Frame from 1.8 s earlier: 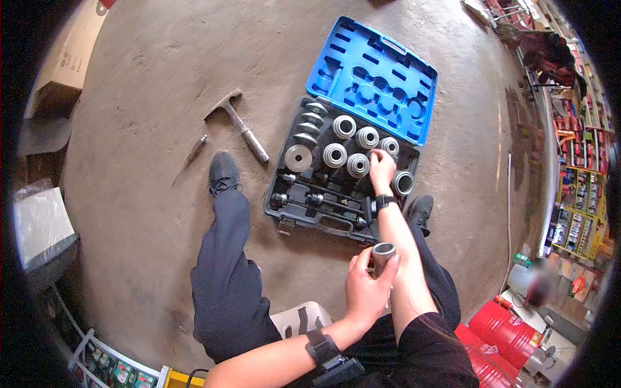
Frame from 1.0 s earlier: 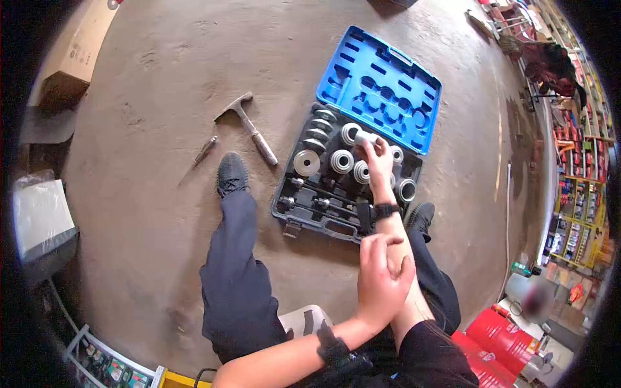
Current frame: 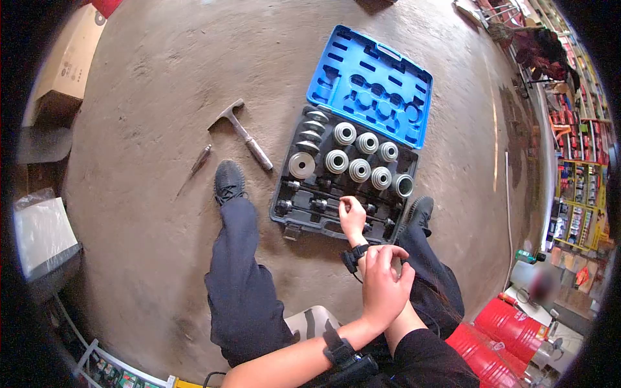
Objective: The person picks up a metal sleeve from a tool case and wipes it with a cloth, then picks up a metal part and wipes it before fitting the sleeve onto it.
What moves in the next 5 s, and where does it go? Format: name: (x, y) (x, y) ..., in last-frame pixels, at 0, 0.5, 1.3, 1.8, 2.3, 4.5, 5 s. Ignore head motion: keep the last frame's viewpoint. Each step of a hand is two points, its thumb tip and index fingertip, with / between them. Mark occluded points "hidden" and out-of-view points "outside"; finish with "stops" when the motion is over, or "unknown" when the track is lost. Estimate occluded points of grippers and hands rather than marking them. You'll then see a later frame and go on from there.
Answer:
narrow silver metal sleeve: hidden hidden hidden (417, 297) (380, 339) hidden hidden
wide silver metal sleeve: (368, 142) (371, 142) (387, 151) hidden hidden (391, 158) (391, 158)
left hand: (406, 265)/(402, 255) (398, 262)/(397, 254) (403, 259)/(401, 255) (429, 283)/(412, 280) (406, 306)/(399, 293) unknown
right hand: (343, 201)/(344, 198) (371, 152)/(377, 147) (393, 154)/(391, 155) (432, 287)/(423, 287) (382, 339)/(380, 322) unknown

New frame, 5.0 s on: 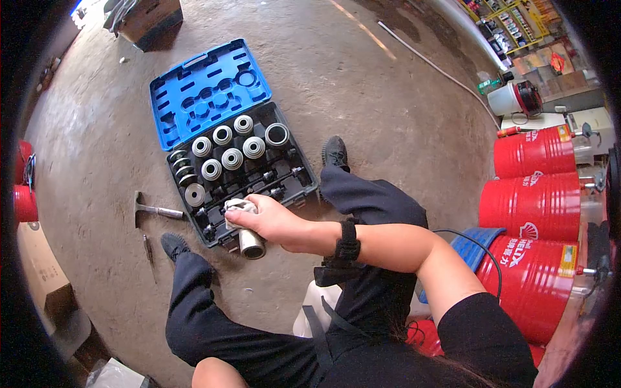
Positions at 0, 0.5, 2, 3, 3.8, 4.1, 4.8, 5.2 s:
narrow silver metal sleeve: hidden hidden (294, 197) (220, 254) (231, 271) (235, 277) hidden hidden
wide silver metal sleeve: (223, 135) (223, 135) (219, 129) (210, 218) (227, 243) (218, 240) (208, 236) (218, 234)
grey wiping cloth: hidden hidden (284, 171) (220, 202) (209, 225) (202, 233) (203, 236) (220, 212)

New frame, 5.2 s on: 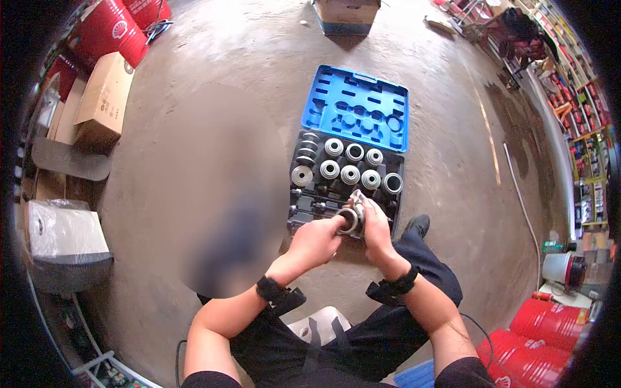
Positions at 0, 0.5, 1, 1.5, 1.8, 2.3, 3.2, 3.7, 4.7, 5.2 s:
narrow silver metal sleeve: hidden hidden hidden hidden (331, 257) hidden hidden hidden (326, 235) (325, 235)
wide silver metal sleeve: (347, 220) (342, 225) (343, 226) (338, 221) (352, 220) (369, 207) (367, 220) (354, 228) (337, 210) (325, 208)
grey wiping cloth: (358, 208) (342, 209) (345, 207) (348, 208) (373, 211) (374, 230) (388, 204) (365, 216) (379, 211) (345, 209)
left hand: (341, 236)/(345, 229) (342, 245)/(342, 238) (337, 243)/(339, 236) (344, 239)/(343, 230) (350, 242)/(355, 228) (357, 240)/(350, 200) (373, 240)/(366, 206) (359, 242)/(358, 212) (323, 193)/(343, 205) (316, 194)/(332, 199)
right hand: (366, 198)/(352, 200) (352, 203)/(339, 209) (352, 203)/(339, 206) (354, 206)/(345, 206) (377, 193)/(357, 198) (382, 195)/(363, 197) (403, 194)/(376, 199) (361, 216)/(356, 201) (388, 195)/(372, 195) (354, 228)/(352, 208)

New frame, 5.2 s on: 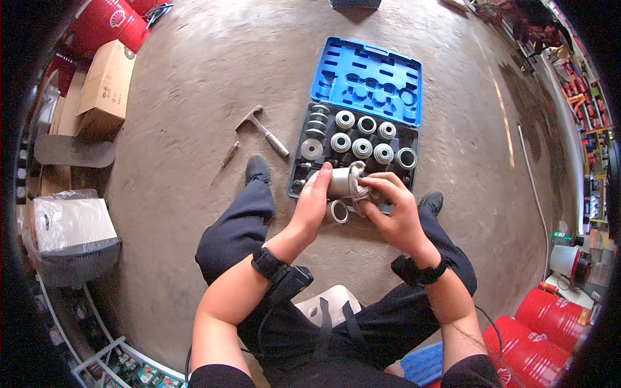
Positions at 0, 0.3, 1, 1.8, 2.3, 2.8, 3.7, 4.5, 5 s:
narrow silver metal sleeve: (336, 211) (338, 218) (341, 226) (336, 219) (337, 221) hidden hidden (329, 237) (330, 235)
wide silver metal sleeve: (336, 182) (341, 184) (349, 200) (343, 193) (344, 195) (359, 207) (356, 205) stops
grey wiping cloth: (358, 183) (360, 197) (367, 206) (394, 196) (365, 214) (372, 221) (368, 220) (354, 234) (359, 223)
left hand: (325, 166)/(343, 172) (347, 178)/(336, 175) (345, 178)/(356, 196) (336, 175)/(346, 184) (339, 179)/(348, 191) (362, 209)/(351, 198) (364, 203)/(354, 200) (351, 188)/(353, 212) (350, 186)/(357, 202)
right hand: (368, 205)/(365, 182) (372, 197)/(359, 186) (362, 220)/(362, 200) (409, 186)/(400, 182) (363, 229)/(361, 200) (373, 212)/(360, 211) (383, 205)/(365, 211) (362, 232)/(354, 222) (365, 225)/(357, 222)

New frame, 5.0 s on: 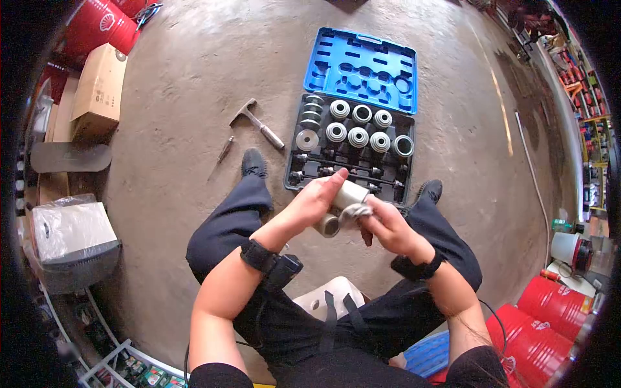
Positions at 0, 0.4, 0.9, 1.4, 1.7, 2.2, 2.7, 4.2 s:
narrow silver metal sleeve: (327, 225) (313, 210) (324, 224) (328, 228) (330, 231) (335, 225) (332, 215) (335, 221)
wide silver metal sleeve: (350, 196) (328, 181) (343, 193) (356, 187) (348, 192) (364, 184) (350, 173) (360, 195)
grey wiping cloth: (356, 211) (386, 178) (360, 205) (380, 202) (355, 218) (389, 188) (402, 183) (376, 208)
left hand: (346, 174)/(353, 190) (313, 159)/(338, 179) (336, 174)/(341, 189) (373, 209)/(362, 166) (363, 191)/(353, 194) (367, 205)/(365, 167) (355, 180)/(348, 166) (336, 174)/(344, 200)
right hand: (362, 214)/(354, 210) (397, 184)/(397, 163) (354, 214)/(353, 194) (392, 192)/(369, 200) (362, 226)/(354, 209) (387, 194)/(372, 192) (394, 192)/(394, 173) (359, 192)/(354, 186)

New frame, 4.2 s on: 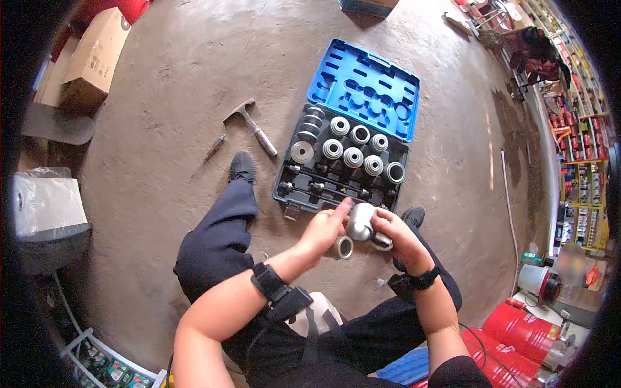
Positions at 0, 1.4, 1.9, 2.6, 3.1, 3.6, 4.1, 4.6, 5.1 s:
narrow silver metal sleeve: (341, 247) (352, 214) (359, 183) (393, 209) (380, 212) (368, 228) (351, 233) (367, 228) (354, 215)
wide silver metal sleeve: (361, 221) (361, 134) stops
grey wiping cloth: (381, 239) hidden (418, 167) (399, 192) (391, 197) (385, 212) (381, 226) (382, 207) (376, 210)
left hand: (349, 201)/(350, 227) (346, 187)/(362, 211) (341, 159)/(373, 184) (385, 181)/(393, 199) (382, 189)/(375, 198) (376, 199)/(365, 215) (353, 188)/(369, 210) (366, 199)/(370, 211) (347, 176)/(364, 191)
right hand: (368, 223)/(360, 214) (363, 141)/(368, 132) (417, 168)/(409, 155) (408, 184)/(394, 182) (393, 191)/(386, 187) (387, 207)/(380, 200) (382, 222)/(380, 208) (383, 205)/(381, 198) (380, 215)/(375, 195)

